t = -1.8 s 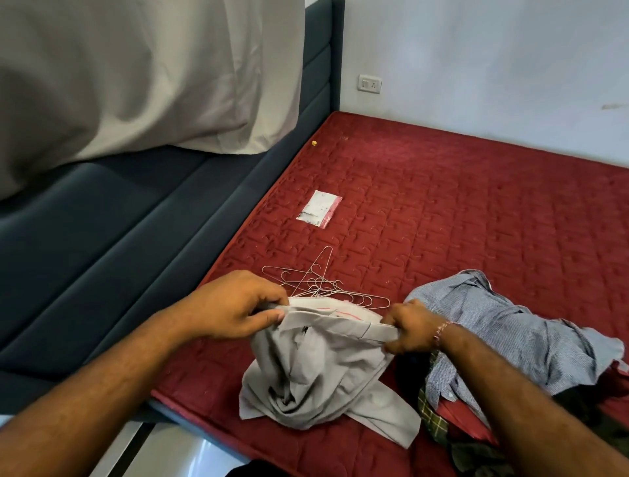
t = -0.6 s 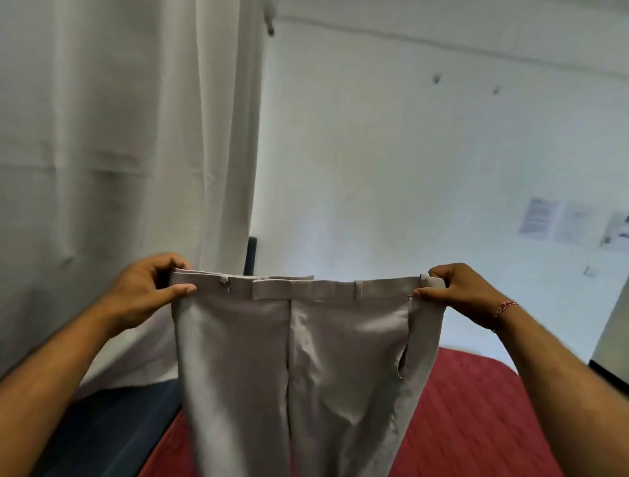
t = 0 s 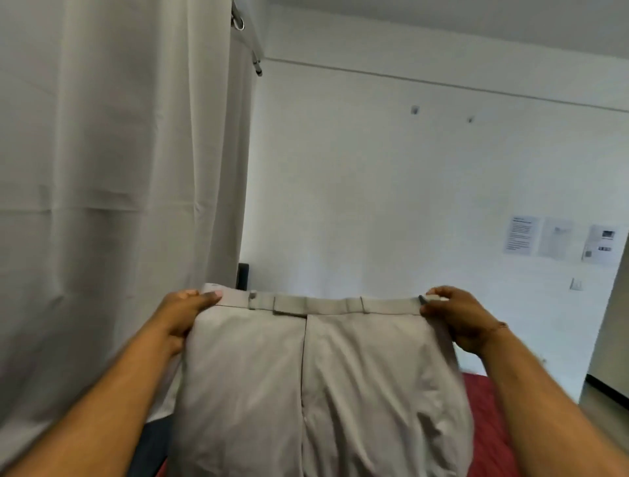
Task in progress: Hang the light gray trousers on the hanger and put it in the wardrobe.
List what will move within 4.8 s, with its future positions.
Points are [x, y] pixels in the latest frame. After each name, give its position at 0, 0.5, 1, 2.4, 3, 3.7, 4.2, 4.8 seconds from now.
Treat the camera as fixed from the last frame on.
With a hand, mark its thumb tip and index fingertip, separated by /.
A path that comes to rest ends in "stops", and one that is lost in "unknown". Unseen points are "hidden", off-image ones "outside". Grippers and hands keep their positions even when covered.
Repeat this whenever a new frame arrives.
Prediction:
light gray trousers: [319, 388] [336, 388] [373, 367] [452, 273] outside outside stops
left hand: [224, 302]/[222, 307] [369, 262]/[351, 277] [384, 294]/[377, 291] [459, 228]/[468, 218] outside outside outside outside
right hand: [420, 313]/[423, 301] [360, 256]/[359, 249] [451, 277]/[439, 249] [545, 236]/[554, 221] outside outside outside outside

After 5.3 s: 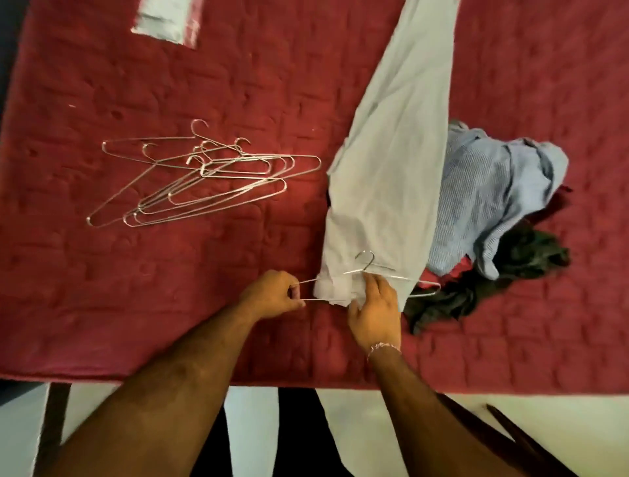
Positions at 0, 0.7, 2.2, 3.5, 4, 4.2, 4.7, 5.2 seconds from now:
light gray trousers: [391, 167] [378, 197] [382, 204] [554, 181] [605, 42] [575, 105] outside hidden
metal wire hanger: [362, 283] [382, 307] [370, 288] outside hidden hidden hidden hidden
left hand: [300, 306]/[291, 304] [327, 314]/[325, 304] [317, 297]/[318, 269] unknown
right hand: [351, 303]/[364, 276] [382, 302]/[391, 304] [363, 298]/[386, 296] [530, 384]/[560, 375] unknown

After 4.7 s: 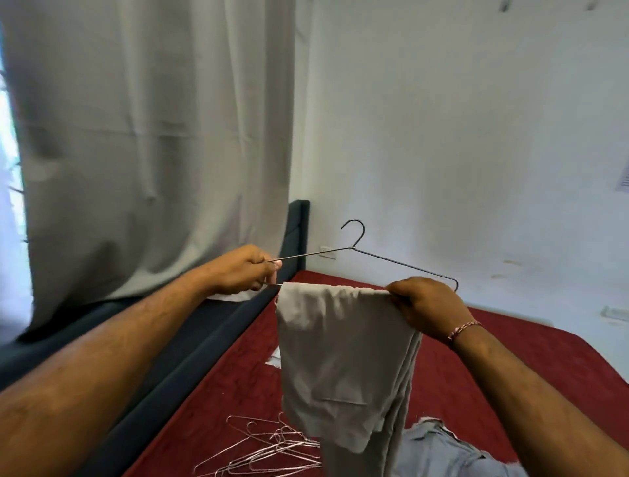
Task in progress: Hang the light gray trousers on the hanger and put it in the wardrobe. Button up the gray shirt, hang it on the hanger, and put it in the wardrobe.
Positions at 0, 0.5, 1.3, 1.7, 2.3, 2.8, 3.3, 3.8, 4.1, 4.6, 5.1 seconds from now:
light gray trousers: [346, 364] [126, 355] hidden hidden hidden hidden hidden hidden hidden hidden hidden
metal wire hanger: [354, 267] [147, 224] hidden hidden hidden hidden hidden hidden hidden hidden hidden
left hand: [276, 265]/[267, 287] [18, 223]/outside unknown
right hand: [387, 293]/[384, 293] [238, 211]/[246, 182] unknown

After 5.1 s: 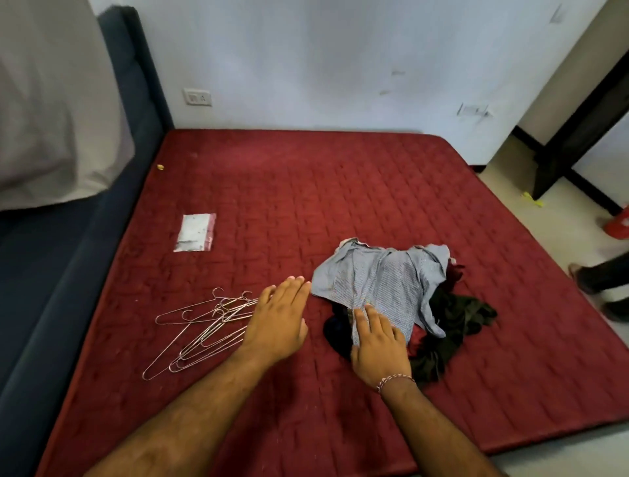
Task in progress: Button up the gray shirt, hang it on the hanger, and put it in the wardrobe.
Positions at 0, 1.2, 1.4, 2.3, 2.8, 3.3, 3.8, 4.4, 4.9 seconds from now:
gray checked shirt: [385, 280] [390, 278] [386, 271] [256, 249] [267, 261] [283, 245] [292, 241] [278, 292] [230, 317]
left hand: [299, 330]/[303, 289] [346, 346]/[347, 318] [356, 337]/[343, 309] [229, 289]/[220, 262] [228, 173]/[226, 184] [267, 98]/[242, 113] [268, 78]/[227, 54] [76, 192]/[79, 199] outside
right hand: [353, 351]/[359, 313] [393, 339]/[387, 334] [383, 317]/[369, 314] [282, 126]/[274, 124] [331, 147]/[347, 121] [316, 146]/[308, 148] [377, 172]/[394, 160] [406, 169]/[403, 180] [357, 236]/[385, 251]

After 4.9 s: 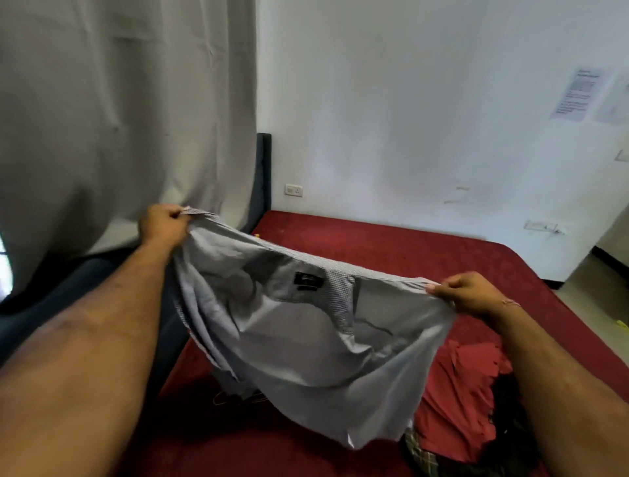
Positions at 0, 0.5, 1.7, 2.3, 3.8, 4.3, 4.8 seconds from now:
gray checked shirt: [314, 344] [304, 375] [328, 441] outside outside stops
left hand: [186, 213]/[185, 216] [192, 232]/[196, 239] [279, 352]/[283, 358] outside outside outside outside
right hand: [426, 291]/[447, 304] [450, 323]/[455, 332] [403, 374]/[402, 382] outside outside outside outside

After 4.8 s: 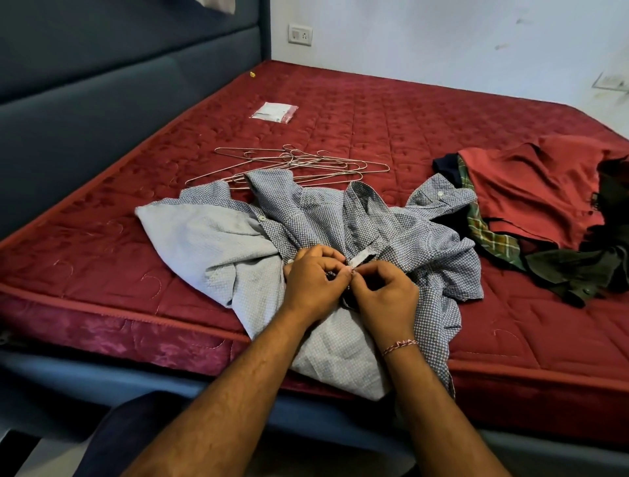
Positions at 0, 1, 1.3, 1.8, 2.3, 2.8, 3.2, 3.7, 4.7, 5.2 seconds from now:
gray checked shirt: [322, 266] [326, 264] [334, 274] [339, 260] [327, 263] [321, 269] stops
left hand: [352, 266]/[351, 276] [329, 277]/[326, 269] [302, 213]/[309, 208] [357, 145]/[366, 143] [344, 276]/[340, 265] [343, 278]/[343, 278] [341, 281]/[341, 283] [340, 282]/[340, 284] [341, 281]/[344, 282] [336, 276]/[335, 286]
right hand: [353, 273]/[357, 274] [350, 288]/[357, 291] [402, 242]/[405, 247] [407, 169]/[408, 178] [358, 279]/[363, 283] [347, 290]/[351, 291] [349, 284]/[350, 288] [347, 288]/[351, 293] [343, 285]/[345, 280] [348, 284]/[347, 278]

